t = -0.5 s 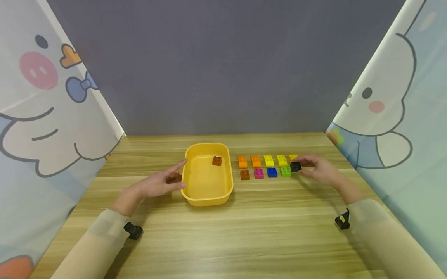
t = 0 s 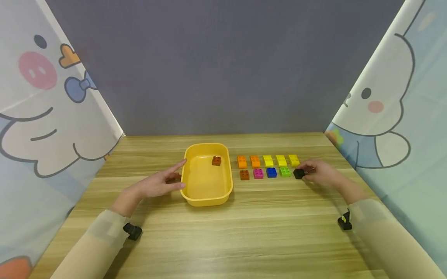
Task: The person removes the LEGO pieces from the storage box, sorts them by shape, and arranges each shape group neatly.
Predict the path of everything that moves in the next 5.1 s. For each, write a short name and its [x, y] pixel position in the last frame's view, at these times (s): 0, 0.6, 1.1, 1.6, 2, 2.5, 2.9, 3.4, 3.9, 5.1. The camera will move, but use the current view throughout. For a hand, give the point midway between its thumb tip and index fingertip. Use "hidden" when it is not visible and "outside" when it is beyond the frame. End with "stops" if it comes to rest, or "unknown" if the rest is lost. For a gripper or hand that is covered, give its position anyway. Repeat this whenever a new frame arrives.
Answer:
brown square LEGO brick: [217, 160] [217, 160] [217, 160] [217, 160] [217, 160] [217, 160] [215, 161] [210, 167] [210, 170] [209, 166]
right hand: [303, 176] [303, 174] [300, 166] [255, 160] [225, 159] [213, 159] [214, 164] [210, 171] [210, 174] [209, 170]

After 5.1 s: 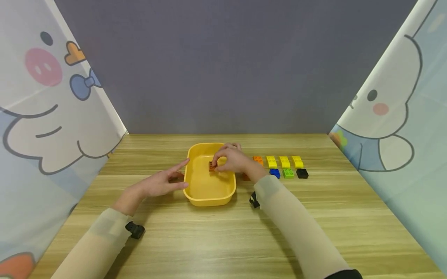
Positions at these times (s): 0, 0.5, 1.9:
brown square LEGO brick: [212, 166] [217, 161] [316, 166]
right hand: [212, 170] [215, 163] [318, 168]

